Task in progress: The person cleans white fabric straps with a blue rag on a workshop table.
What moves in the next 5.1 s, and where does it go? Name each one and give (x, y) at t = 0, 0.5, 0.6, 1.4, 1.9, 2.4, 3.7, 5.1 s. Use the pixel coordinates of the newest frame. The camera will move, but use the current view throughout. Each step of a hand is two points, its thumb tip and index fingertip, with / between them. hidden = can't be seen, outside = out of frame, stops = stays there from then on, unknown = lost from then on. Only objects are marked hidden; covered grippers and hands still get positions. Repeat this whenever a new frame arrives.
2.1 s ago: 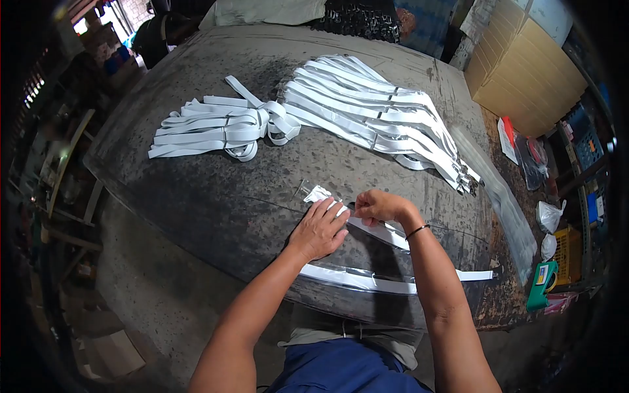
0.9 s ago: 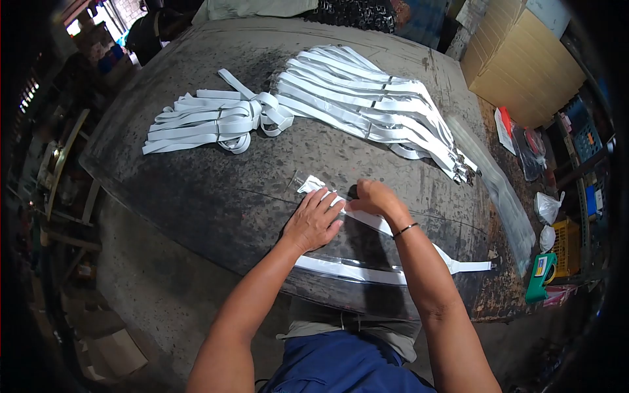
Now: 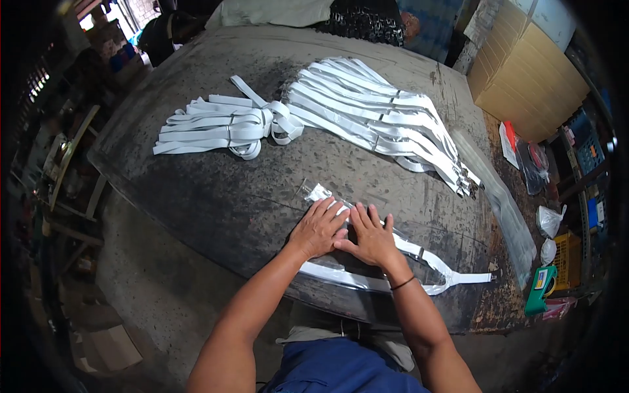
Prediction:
white suspenders in clear plastic sleeves: (411, 248) (411, 249) (412, 248) (409, 245) (409, 245) (409, 245) (401, 262) (405, 267)
left hand: (342, 228)/(346, 210) (349, 235)/(356, 211) (350, 235)/(356, 212) (356, 246)/(356, 213) (358, 171)/(348, 141) (382, 202)/(373, 174) (298, 297)/(299, 267) (301, 311)/(304, 301)
right hand: (337, 244)/(355, 209) (474, 268)/(501, 237) (488, 283)/(515, 260) (473, 306)/(489, 297) unknown

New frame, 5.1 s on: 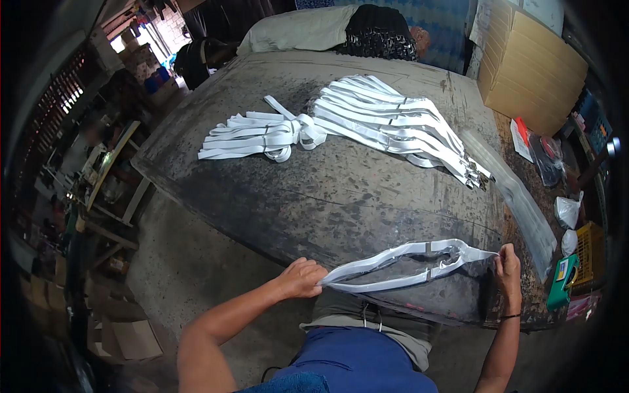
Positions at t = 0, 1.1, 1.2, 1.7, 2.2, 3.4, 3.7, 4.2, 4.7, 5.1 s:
white suspenders in clear plastic sleeves: (415, 249) (376, 246) (380, 249) (385, 248) (387, 246) (379, 243) (382, 244) stops
left hand: (318, 288)/(322, 279) (278, 235)/(286, 221) (280, 243)/(286, 223) (297, 250)/(290, 225) (356, 278)/(356, 249) (418, 291)/(426, 260) (406, 300)/(411, 265) (409, 303)/(417, 273) (417, 299)/(424, 273) (418, 299)/(424, 273)
right hand: (498, 257)/(503, 254) (454, 277)/(455, 275) (457, 279)/(458, 277) (457, 291)/(467, 269) (435, 286)/(454, 257) (445, 287)/(448, 275) (448, 284)/(449, 273) (435, 290)/(443, 271) (439, 274)/(442, 273) (435, 272)/(438, 273)

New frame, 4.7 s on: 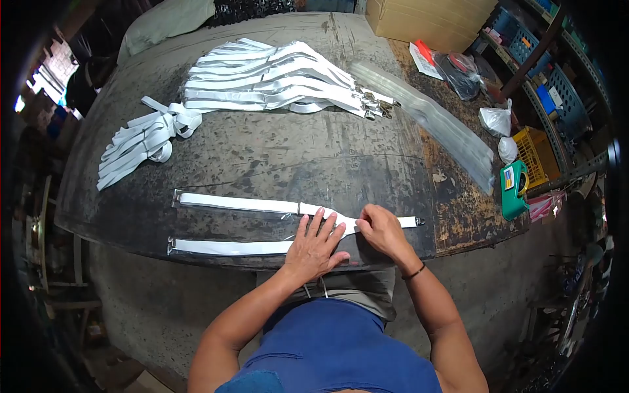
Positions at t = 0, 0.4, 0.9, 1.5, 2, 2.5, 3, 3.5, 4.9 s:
white suspenders in clear plastic sleeves: (290, 207) (289, 207) (293, 207) (289, 208) (289, 208) (293, 203) (290, 211) (363, 223) (245, 65)
left hand: (346, 256)/(343, 226) (347, 256)/(342, 226) (346, 256)/(343, 227) (346, 255)/(341, 225) (345, 268)/(343, 232) (296, 294)/(292, 292) (301, 299)/(297, 296) (303, 293)/(298, 290) (298, 279)/(297, 276)
right hand: (360, 222)/(364, 220) (355, 221)/(361, 220) (420, 201)/(419, 201) (399, 245)/(410, 219) (344, 254)/(345, 221) (379, 235)/(379, 217) (377, 234)/(379, 224) (542, 121)/(527, 118) (316, 51)/(323, 50)

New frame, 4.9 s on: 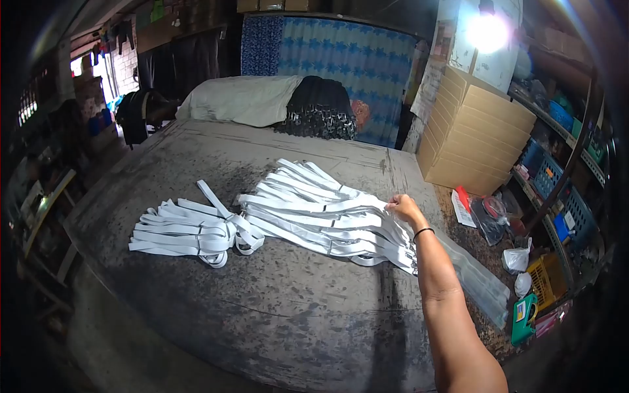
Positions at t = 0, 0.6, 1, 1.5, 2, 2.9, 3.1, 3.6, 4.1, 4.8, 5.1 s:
white suspenders in clear plastic sleeves: (319, 204) (329, 218) hidden hidden hidden hidden hidden hidden hidden hidden hidden
white Y-shaped suspenders: hidden hidden hidden hidden hidden (193, 202) (148, 189) (76, 302) hidden hidden hidden
right hand: (386, 208)/(390, 206) (405, 268)/(410, 255) (392, 344)/(397, 334) (394, 354)/(398, 347) (394, 354)/(398, 347) (392, 351)/(397, 345) (392, 350)/(396, 345) (376, 327)/(390, 308) (287, 351)/(285, 331) (214, 317)/(218, 297) outside

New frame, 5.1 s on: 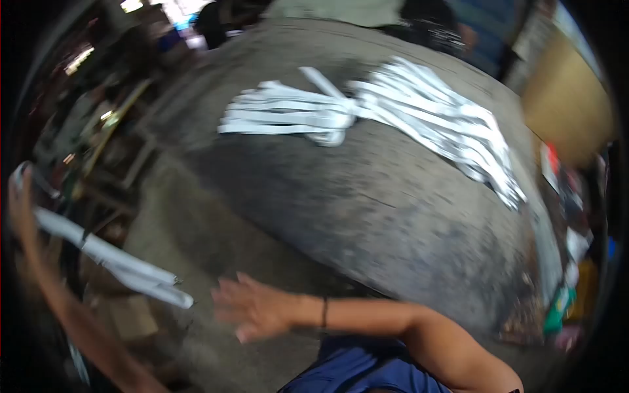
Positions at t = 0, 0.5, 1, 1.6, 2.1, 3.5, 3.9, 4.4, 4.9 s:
white Y-shaped suspenders: (93, 248) (188, 199) (442, 245) (455, 262) (448, 250) (445, 244) (450, 246) (448, 243) (447, 242)
blue rag: hidden hidden hidden hidden hidden outside (537, 342) (497, 319) (491, 317)
left hand: (26, 172)/(25, 172) (78, 84)/(90, 75) (467, 277)/(480, 263) (436, 292)/(451, 250) (418, 256)/(417, 226) (460, 293)/(468, 281) stops
right hand: (248, 330)/(230, 307) (514, 351)/(520, 351) (479, 295)/(514, 265) (488, 296)/(494, 297) (493, 297)/(500, 297) outside (544, 361)/(536, 364) (484, 295)/(480, 288) (485, 299)/(479, 294)

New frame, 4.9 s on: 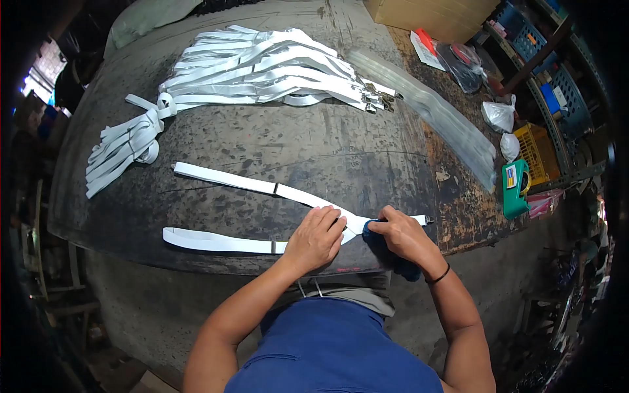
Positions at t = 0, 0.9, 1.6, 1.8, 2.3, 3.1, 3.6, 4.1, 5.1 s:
white Y-shaped suspenders: (287, 192) (287, 192) (288, 191) (287, 191) (290, 194) (290, 202) (277, 233) stops
blue rag: (391, 253) (390, 252) (391, 256) (392, 258) (423, 252) (416, 280) (383, 259) (354, 254) (355, 258)
left hand: (341, 236)/(344, 219) (341, 236)/(344, 219) (341, 237)/(344, 219) (341, 237)/(344, 219) (342, 237)/(345, 220) (344, 217)/(346, 212) (338, 252)/(342, 235) (337, 252)/(336, 242) (332, 253)/(332, 245)
right hand: (383, 230)/(369, 227) (380, 225)/(367, 221) (378, 230)/(366, 226) (382, 231)/(370, 228) (431, 236)/(424, 228) (429, 274)/(430, 248) (386, 256)/(389, 235) (358, 248)/(352, 236) (366, 249)/(356, 241)

